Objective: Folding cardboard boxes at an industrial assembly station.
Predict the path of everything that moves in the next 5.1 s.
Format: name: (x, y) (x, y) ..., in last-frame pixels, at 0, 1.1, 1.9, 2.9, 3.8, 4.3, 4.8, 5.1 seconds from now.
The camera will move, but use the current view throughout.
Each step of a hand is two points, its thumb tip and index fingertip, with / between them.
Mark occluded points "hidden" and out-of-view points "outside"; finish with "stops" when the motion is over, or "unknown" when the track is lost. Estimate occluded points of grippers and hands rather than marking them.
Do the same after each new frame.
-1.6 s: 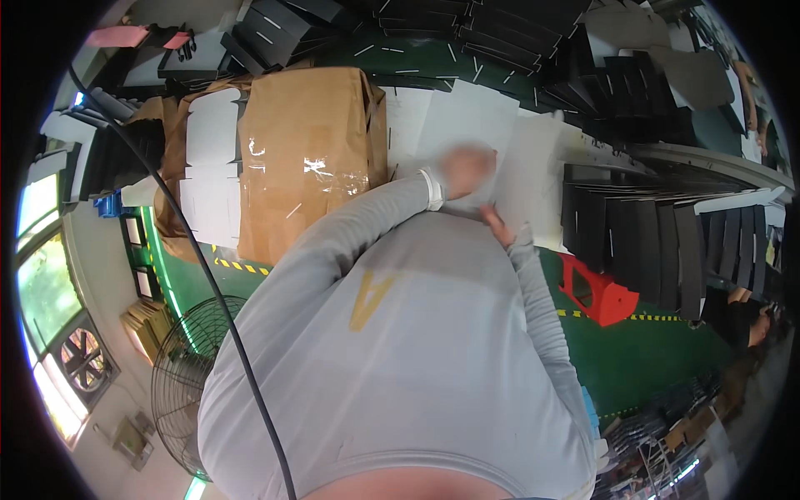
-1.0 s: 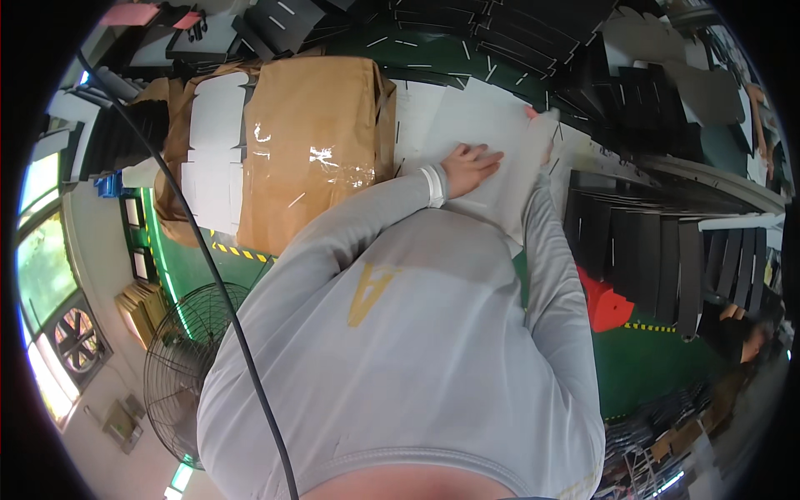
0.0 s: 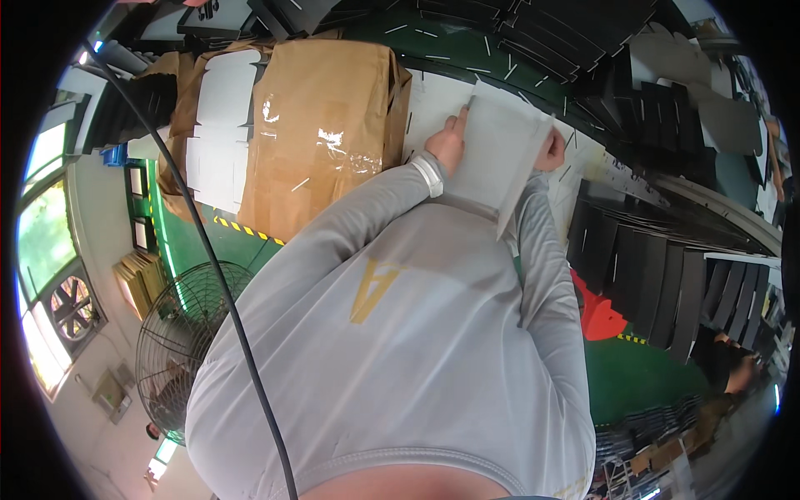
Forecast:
left hand: (460, 141)/(464, 109) (478, 120)/(478, 119) (474, 120)/(475, 118) (481, 120)/(473, 107) (476, 119)/(469, 107) (477, 120)/(469, 108) (477, 121)/(479, 105) (485, 120)/(481, 122)
right hand: (552, 130)/(550, 124) (543, 125)/(532, 144) (543, 124)/(524, 136) (549, 122)/(552, 113) (539, 109)/(545, 109) (540, 105)/(543, 106) (559, 108)/(523, 125) (557, 118)/(523, 138)

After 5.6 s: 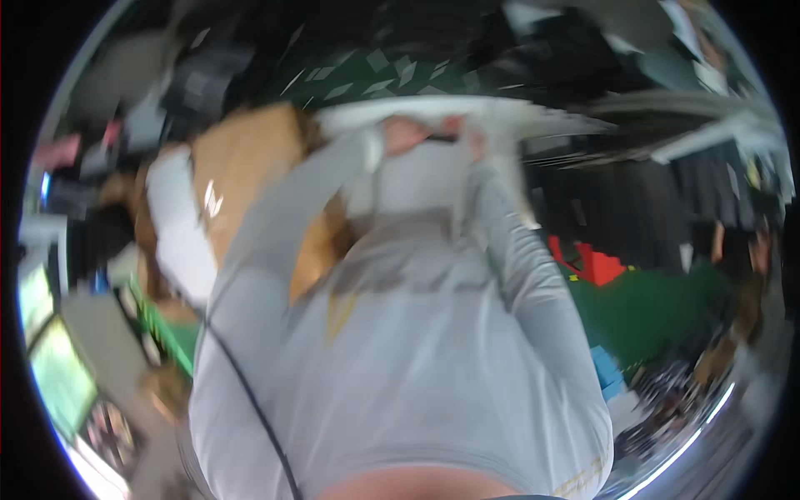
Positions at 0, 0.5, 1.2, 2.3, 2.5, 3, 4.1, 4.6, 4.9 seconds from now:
black and white folding cardboard box: (428, 175) (411, 182) (404, 177) (412, 173) (409, 163) (396, 143) (424, 152) (414, 157) (416, 164)
left hand: (415, 140)/(424, 132) (417, 143)/(418, 136) (385, 148)/(382, 146) (371, 145)/(365, 147) (358, 137)/(352, 140) (403, 220)/(385, 227) (383, 146)/(381, 165) (379, 107)/(392, 118) (379, 117)/(387, 124)
right hand: (462, 119)/(444, 122) (438, 118)/(425, 123) (434, 121)/(422, 123) (448, 119)/(445, 110) (491, 130)/(485, 126) (429, 180)/(439, 188) (449, 176)/(464, 182) (453, 132)/(455, 106) (458, 139)/(463, 132)

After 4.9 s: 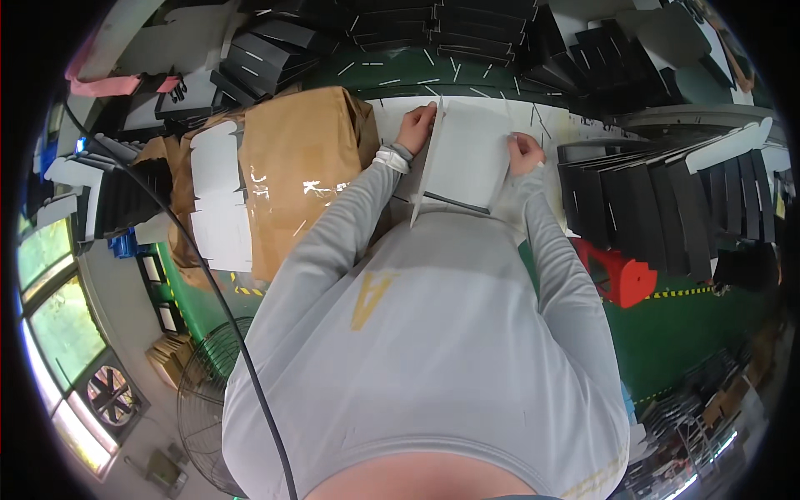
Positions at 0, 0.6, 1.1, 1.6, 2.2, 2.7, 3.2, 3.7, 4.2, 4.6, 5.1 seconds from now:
black and white folding cardboard box: (465, 159) (463, 170) (453, 176) (454, 176) (457, 172) (455, 177) (453, 175) (455, 174) (453, 175) (451, 179) (458, 176)
left hand: (435, 106)/(442, 116) (440, 120)/(450, 132) (438, 127)/(444, 132) (439, 132)/(442, 135) (444, 130)/(447, 135) (444, 138)/(446, 140) (443, 133)/(449, 139) (446, 137)/(451, 142) (445, 134)/(448, 139) (443, 133)/(444, 138) (448, 137)/(451, 143)
right hand: (509, 141)/(514, 135) (502, 158)/(509, 138) (492, 175)/(485, 152) (513, 173)/(518, 156) (506, 163)/(506, 145) (491, 168)/(473, 146) (476, 169)/(475, 146) (486, 161)/(477, 146) (471, 152)/(467, 141) (449, 145)/(456, 138) (497, 163)/(495, 157)

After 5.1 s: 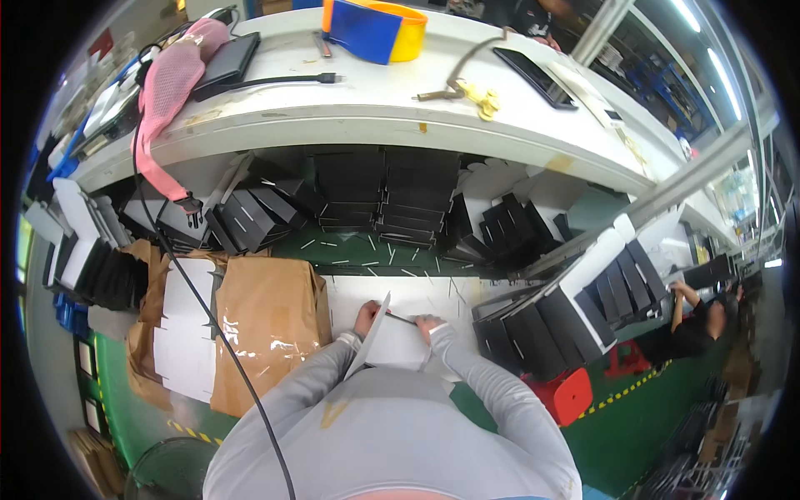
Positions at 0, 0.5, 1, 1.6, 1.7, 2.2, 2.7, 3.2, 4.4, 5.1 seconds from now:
black and white folding cardboard box: (392, 341) (479, 244) (625, 277) stops
black and white folding cardboard box: (185, 325) (185, 325) (185, 325) (185, 325) (185, 325) (184, 325) (187, 320) (191, 317) (394, 302) (405, 316)
left hand: (384, 309)/(386, 314) (359, 289)/(365, 288) (371, 297)/(376, 300) (273, 273)/(266, 267) (218, 274)/(200, 267) (192, 313)/(187, 309) (205, 313)/(198, 310) (192, 319)/(185, 307) (393, 327)/(398, 312) (378, 322)/(359, 302)
right hand: (424, 328)/(422, 323) (560, 303)/(564, 300) (634, 323)/(634, 322) (464, 351)/(462, 343) (426, 358)/(422, 352) (422, 357)/(420, 351) (413, 362)/(412, 354) (401, 365)/(399, 353) (408, 351)/(416, 329) (437, 295)/(434, 290)

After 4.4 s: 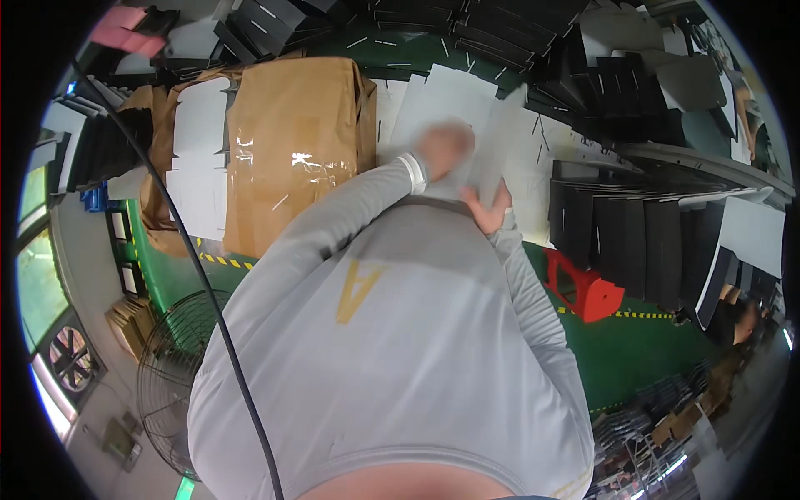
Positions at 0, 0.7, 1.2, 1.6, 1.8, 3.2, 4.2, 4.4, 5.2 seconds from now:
black and white folding cardboard box: (462, 127) (473, 149) (474, 152) (472, 160) (476, 160) (478, 166) (474, 167) (467, 172) (466, 172)
left hand: (452, 156)/(462, 139) (435, 146)/(416, 119) (434, 150)/(418, 122) (440, 146)/(442, 128) (443, 131)/(443, 122) (454, 134)/(452, 94) (443, 138)/(456, 128) (450, 147)/(454, 137) (465, 139)/(458, 136)
right hand: (466, 193)/(481, 168) (514, 133)/(511, 125) (519, 133)/(515, 130) (513, 132)/(509, 128) (514, 131)/(509, 127) (513, 136)/(510, 137) (526, 110)/(497, 111) (516, 111)/(488, 130) (515, 107)/(498, 127)

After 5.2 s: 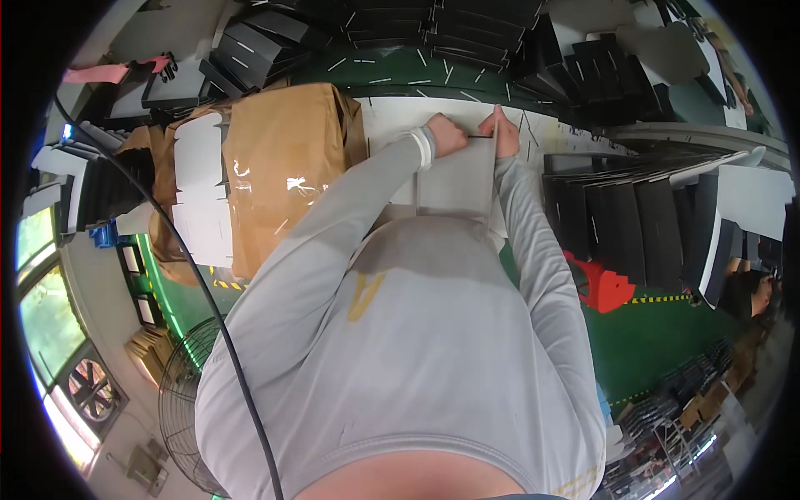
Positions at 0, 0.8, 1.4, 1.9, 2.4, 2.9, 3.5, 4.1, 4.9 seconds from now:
black and white folding cardboard box: (459, 175) (465, 172) (471, 166) (460, 160) (474, 163) (450, 167) (447, 174) (431, 179) (431, 175)
left hand: (455, 143)/(449, 141) (430, 140)/(430, 138) (470, 129)/(469, 129) (421, 181)/(406, 182) (387, 94)/(391, 98) (440, 119)/(443, 115) (431, 122)/(431, 131) (418, 114)/(425, 127) (417, 124)/(415, 133)
right hand: (498, 106)/(485, 127) (514, 109)/(494, 133) (513, 139)/(524, 129) (490, 161)/(499, 156) (500, 192)/(503, 205) (483, 180)/(497, 168) (481, 166)/(485, 148) (464, 172)/(456, 151) (457, 157)/(460, 150)

